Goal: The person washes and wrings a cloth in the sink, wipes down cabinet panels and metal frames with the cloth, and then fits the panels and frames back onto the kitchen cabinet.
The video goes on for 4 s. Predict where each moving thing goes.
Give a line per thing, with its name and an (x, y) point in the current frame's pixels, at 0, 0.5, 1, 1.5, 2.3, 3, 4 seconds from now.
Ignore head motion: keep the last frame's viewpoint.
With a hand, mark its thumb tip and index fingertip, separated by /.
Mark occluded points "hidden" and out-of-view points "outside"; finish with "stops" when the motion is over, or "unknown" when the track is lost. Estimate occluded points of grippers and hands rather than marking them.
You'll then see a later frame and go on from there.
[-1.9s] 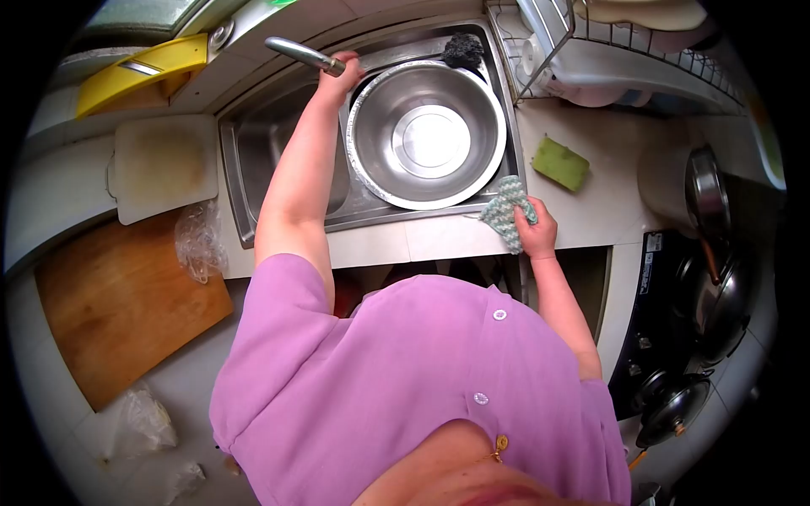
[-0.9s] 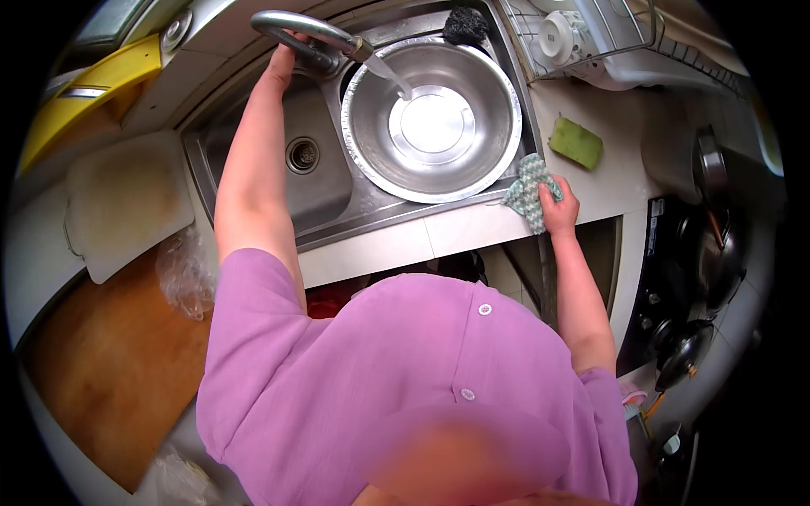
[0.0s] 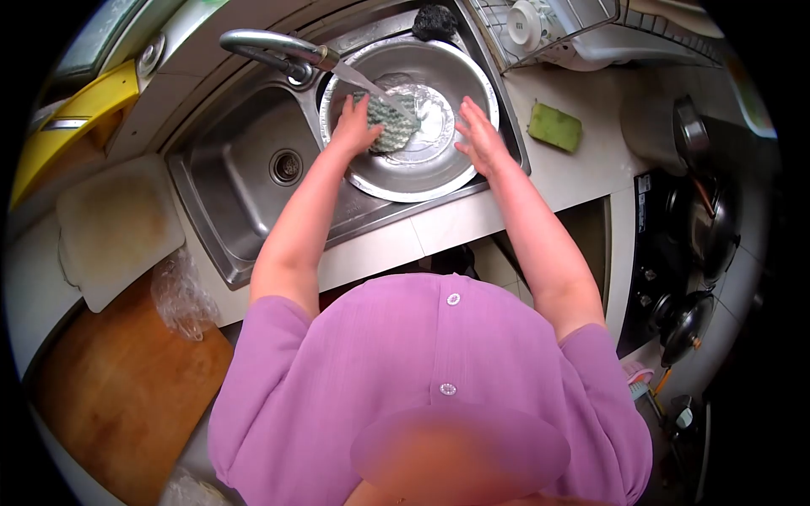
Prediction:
green and white patterned cloth: (391, 123) (421, 137) (414, 125) (436, 125) (434, 126) hidden (401, 153)
left hand: (380, 124)/(366, 94) (432, 123)/(417, 113) (396, 92)/(391, 90) (460, 152)/(457, 143) (417, 135)/(422, 118) (441, 117)/(436, 94) (387, 150)/(381, 133)
right hand: (464, 103)/(466, 101) (458, 110)/(439, 118) (436, 101)/(424, 103) (446, 113)/(415, 117) (457, 108)/(453, 110) (443, 104)/(417, 107) (560, 150)/(554, 116)

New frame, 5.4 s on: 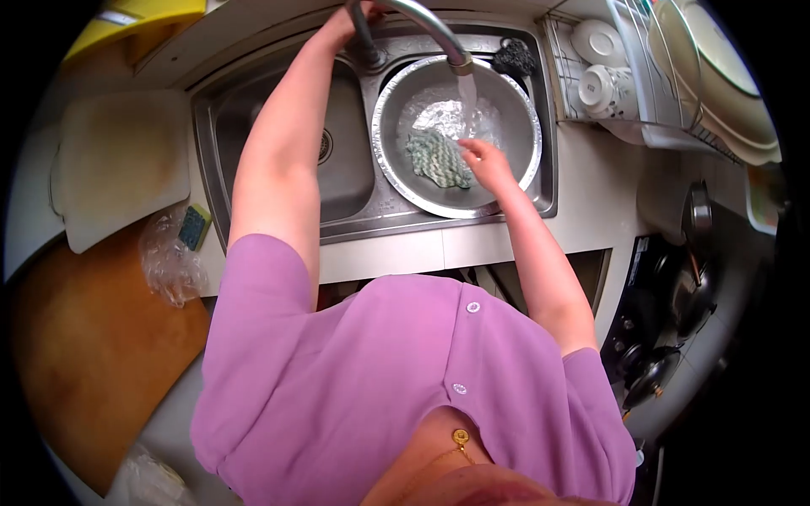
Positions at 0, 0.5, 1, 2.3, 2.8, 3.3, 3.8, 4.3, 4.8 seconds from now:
green and white patterned cloth: (438, 157) (451, 148) (469, 141) (463, 190) (499, 149) (472, 146) (459, 158) (462, 163) (466, 165)
dark steel wool scourer: (514, 57) (514, 57) (514, 57) (564, 44) (571, 52) stops
curved chrome faucet: (411, 10) (422, 25) stops
left hand: (376, 5)/(387, 15) (441, 152)/(449, 114) (481, 146)/(471, 129) (565, 55)/(565, 32) (489, 138)/(488, 128) (460, 151)/(472, 138) (455, 137)/(458, 129) (493, 155)/(501, 134) (473, 134)/(475, 134)
right hand: (466, 149)/(462, 141) (459, 161)/(453, 141) (483, 135)/(465, 132) (470, 201)/(465, 174) (516, 140)/(491, 133) (498, 144)/(475, 148) (471, 145)/(452, 140) (440, 162)/(442, 157) (428, 158)/(428, 159)

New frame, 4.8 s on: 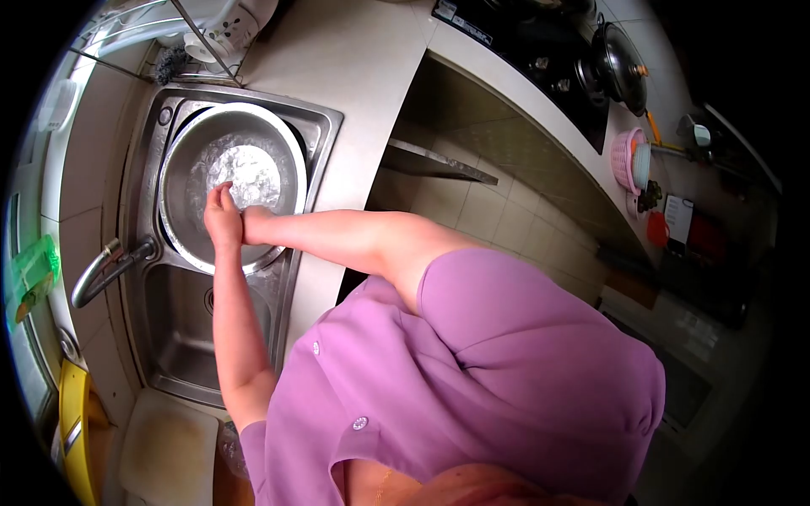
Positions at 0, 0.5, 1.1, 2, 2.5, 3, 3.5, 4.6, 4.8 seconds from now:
green and white patterned cloth: (227, 224) (230, 220) (478, 143) (388, 145) (515, 179) (501, 173) (452, 204) (433, 156) (393, 135)
metal-framed olive cabinet door: (437, 162) (437, 162) (437, 162) (422, 170) (433, 159) stops
left hand: (223, 187)/(226, 182) (188, 266)/(180, 255) (477, 190)/(438, 184) (484, 185)/(453, 168) (456, 206)/(440, 198) (459, 208)/(446, 201) (479, 208)/(467, 196) (447, 182)/(451, 162) (402, 160)/(394, 139)
right hand: (234, 236)/(241, 231) (246, 236)/(235, 203) (486, 139)/(478, 127) (393, 146)/(389, 138) (512, 179)/(509, 171) (519, 192)/(508, 186) (492, 182)/(485, 159) (487, 184)/(481, 171) (486, 189)/(482, 176)

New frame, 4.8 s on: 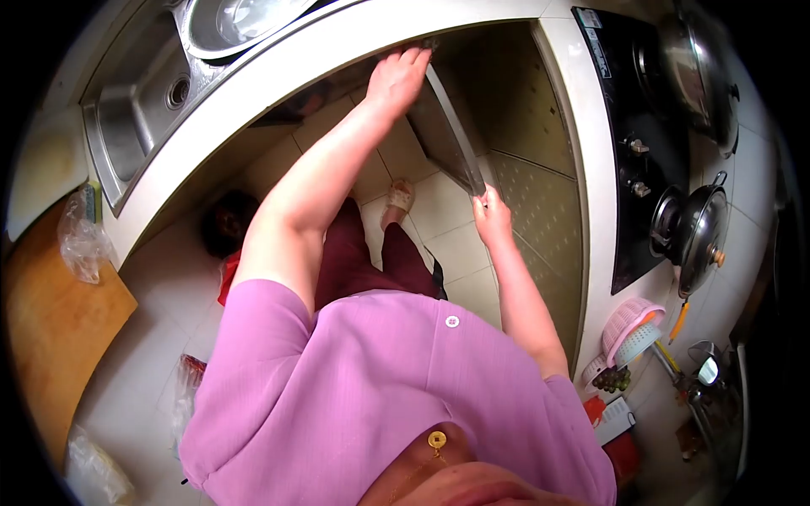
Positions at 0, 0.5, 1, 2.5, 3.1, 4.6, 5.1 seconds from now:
green and white patterned cloth: (428, 46) (469, 169) (458, 121) (318, 40) (197, 263) (230, 300) (248, 300)
metal-framed olive cabinet door: (449, 124) (442, 114) (433, 100) (301, 192) stops
metal-framed olive cabinet door: hidden hidden hidden (222, 180) (204, 213) (211, 226) (188, 263)
left hand: (413, 76)/(426, 53) (465, 217)/(486, 202) (474, 158)/(485, 143) (280, 182)/(283, 167) (279, 264)/(273, 247) (283, 273)/(276, 263) (201, 263)/(182, 266)
right hand: (475, 199)/(482, 183) (487, 207)/(483, 189) (504, 165)/(493, 155) (317, 52)/(318, 35) (210, 265)/(197, 269) (240, 297)/(228, 299) (261, 304)/(252, 305)

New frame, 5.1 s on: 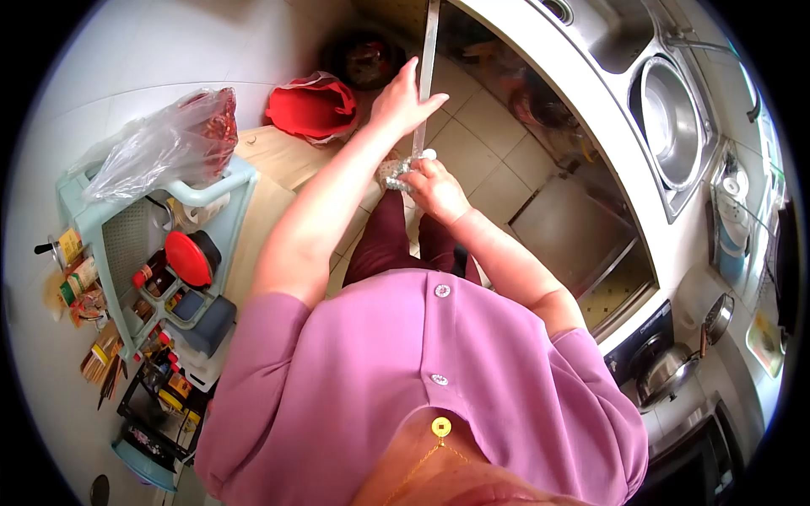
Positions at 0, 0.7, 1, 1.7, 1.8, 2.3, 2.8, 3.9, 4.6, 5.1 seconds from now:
green and white patterned cloth: (408, 171) (425, 159) (425, 153) (430, 152) (431, 152) (465, 151) (416, 5) (409, 6) outside (400, 101)
metal-framed olive cabinet door: (427, 73) (431, 71) (432, 65) (434, 66) (434, 66) (424, 67) (410, 76) (403, 77) (393, 77) (401, 52)
left hand: (443, 98)/(409, 59) (442, 97)/(416, 65) (444, 97)/(418, 66) (450, 92)/(429, 73) (451, 92)/(428, 75) (426, 118)/(404, 87) (408, 128)/(398, 102) (405, 129)/(396, 100) (395, 126)/(387, 98) (386, 122)/(380, 97)
right hand: (412, 191)/(405, 179) (424, 158)/(436, 145) (425, 154)/(437, 140) (429, 153)/(442, 140) (427, 153)/(443, 140) (459, 147)/(471, 142) (420, 20)/(424, 4) (409, 26)/(410, 7) (395, 19)/outside (403, 99)/(405, 85)

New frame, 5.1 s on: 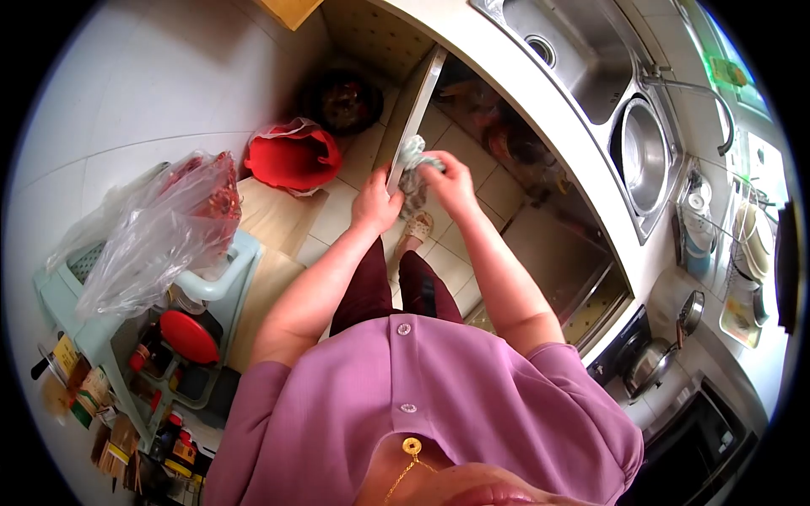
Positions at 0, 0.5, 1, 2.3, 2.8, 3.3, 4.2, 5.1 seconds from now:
green and white patterned cloth: (415, 171) (419, 58) (359, 144) (409, 175) (393, 196) (391, 202) (386, 197) (397, 169)
metal-framed olive cabinet door: (410, 114) (406, 129) (366, 126) (397, 128) (379, 139) (386, 140) (391, 127) (371, 163)
left hand: (397, 190)/(388, 162) (394, 190)/(385, 162) (365, 212)/(358, 192) (373, 207)/(367, 177) (370, 219)/(364, 190) (374, 221)/(368, 191) (372, 215)/(368, 185) (355, 230)/(348, 210)
right hand: (418, 169)/(419, 154) (439, 55)/(435, 67) (380, 131)/(375, 123) (414, 163)/(409, 152) (388, 180)/(391, 175) (385, 187)/(392, 187) (379, 180)/(385, 182) (373, 191)/(383, 195)

